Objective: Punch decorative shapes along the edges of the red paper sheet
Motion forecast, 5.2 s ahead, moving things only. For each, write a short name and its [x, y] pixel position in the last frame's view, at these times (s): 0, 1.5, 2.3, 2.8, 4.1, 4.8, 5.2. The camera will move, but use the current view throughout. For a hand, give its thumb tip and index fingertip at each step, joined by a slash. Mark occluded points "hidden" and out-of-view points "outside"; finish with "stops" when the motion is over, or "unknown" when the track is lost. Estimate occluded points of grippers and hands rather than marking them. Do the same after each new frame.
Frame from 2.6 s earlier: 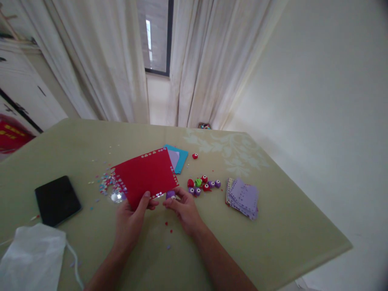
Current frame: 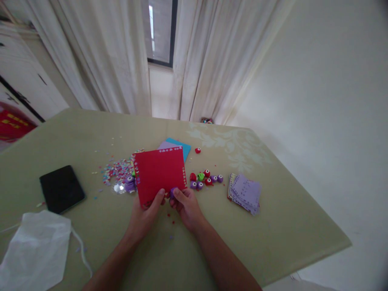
purple craft punch: [173, 193] [173, 196] [192, 182] [188, 185] [175, 194] stops
left hand: [164, 189]/[162, 197] [165, 190]/[163, 202] [161, 189]/[157, 203] [168, 188]/[166, 189] [160, 184]/[156, 185] stops
right hand: [174, 189]/[170, 197] [172, 189]/[172, 202] [196, 179]/[188, 182] [184, 185]/[181, 178] [174, 190]/[169, 198] [175, 189]/[171, 194] [174, 190]/[170, 195]

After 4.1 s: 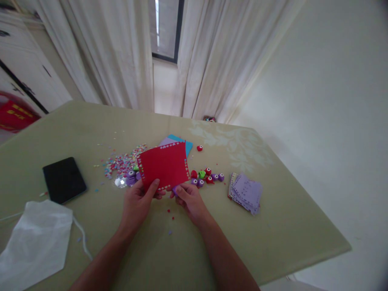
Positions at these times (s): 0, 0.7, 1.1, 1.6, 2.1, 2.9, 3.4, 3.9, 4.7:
red paper sheet: [165, 167] [163, 167] [161, 167] [163, 167] [169, 170] [170, 170] [166, 168] [175, 168] [157, 165]
purple craft punch: [176, 191] [177, 188] [176, 189] [176, 189] [178, 191] [178, 192] [187, 183] [196, 179] [189, 182]
left hand: [161, 180]/[158, 180] [162, 182]/[159, 182] [162, 180]/[158, 181] [163, 181]/[159, 182] [166, 183]/[162, 184] [167, 184]/[164, 187] [166, 181]/[162, 183] [168, 187]/[164, 189] [161, 181]/[159, 186]
right hand: [176, 186]/[170, 194] [176, 185]/[172, 190] [176, 186]/[171, 191] [175, 185]/[172, 192] [179, 182]/[175, 195] [177, 183]/[176, 196] [188, 177]/[184, 186] [197, 176]/[190, 173] [186, 180]/[180, 178]

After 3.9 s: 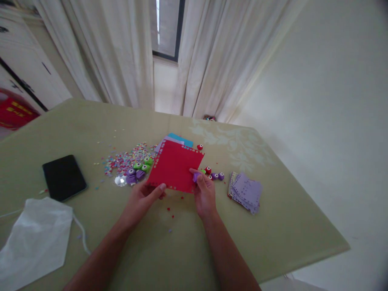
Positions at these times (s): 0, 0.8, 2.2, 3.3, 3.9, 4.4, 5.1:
red paper sheet: [175, 167] [158, 163] [165, 165] [168, 170] stops
purple craft punch: [196, 178] [189, 181] [181, 186] [184, 183] [183, 185] [183, 188] [190, 182]
left hand: [168, 185]/[164, 188] [161, 179]/[159, 184] [167, 183]/[165, 186] [171, 186]/[169, 190] [171, 188]/[168, 192] [172, 188]/[168, 195] [170, 188]/[168, 192]
right hand: [197, 175]/[190, 171] [186, 178]/[181, 177] [182, 178]/[178, 188] [184, 177]/[182, 187] [183, 178]/[184, 190] [180, 180]/[183, 191] [188, 175]/[189, 185]

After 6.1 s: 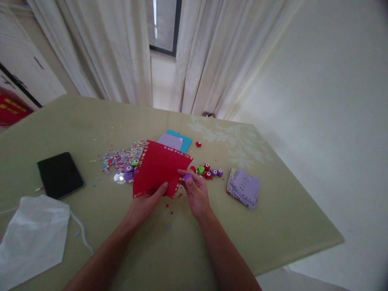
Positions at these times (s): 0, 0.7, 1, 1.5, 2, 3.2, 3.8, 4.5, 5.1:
red paper sheet: [160, 169] [155, 162] [152, 160] [160, 163] [165, 167] [165, 166] [167, 167] [166, 167] [164, 165]
purple craft punch: [188, 179] [186, 180] [185, 178] [181, 181] [181, 183] [182, 181] [181, 184] hidden hidden
left hand: [168, 181]/[165, 182] [164, 178]/[163, 185] [161, 178]/[160, 184] [168, 182]/[166, 188] [171, 185]/[170, 187] [170, 184]/[168, 190] [172, 185]/[169, 189] [175, 185]/[172, 182] [172, 184]/[169, 185]
right hand: [185, 178]/[180, 171] [186, 179]/[178, 175] [185, 173]/[178, 177] [180, 177]/[177, 185] [184, 174]/[182, 189] stops

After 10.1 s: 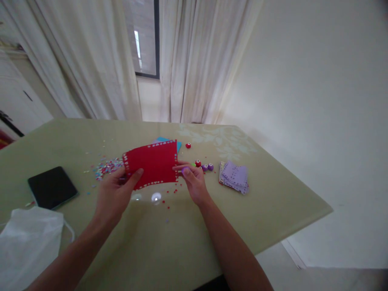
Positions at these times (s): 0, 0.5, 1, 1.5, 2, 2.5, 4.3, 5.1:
red paper sheet: [152, 164] [96, 146] [98, 151] [120, 154] [119, 161] [126, 160] hidden [127, 165]
purple craft punch: [186, 171] [196, 167] [190, 168] stops
purple craft punch: hidden [129, 175] [141, 183] [153, 190] [155, 177] [154, 177] [152, 179] [154, 176]
purple craft punch: hidden [120, 181] [121, 183] [143, 189] [143, 189] [143, 189] hidden hidden
left hand: [145, 170]/[138, 168] [103, 164]/[94, 165] [109, 164]/[107, 167] [125, 172]/[121, 173] [133, 175]/[127, 173] [139, 177]/[136, 174] unknown
right hand: [184, 166]/[175, 167] [191, 165]/[195, 161] [120, 197]/[123, 182] [150, 197]/[149, 188] [157, 178]/[157, 177] [158, 177]/[157, 175] [153, 182]/[154, 180] [164, 171]/[159, 177]

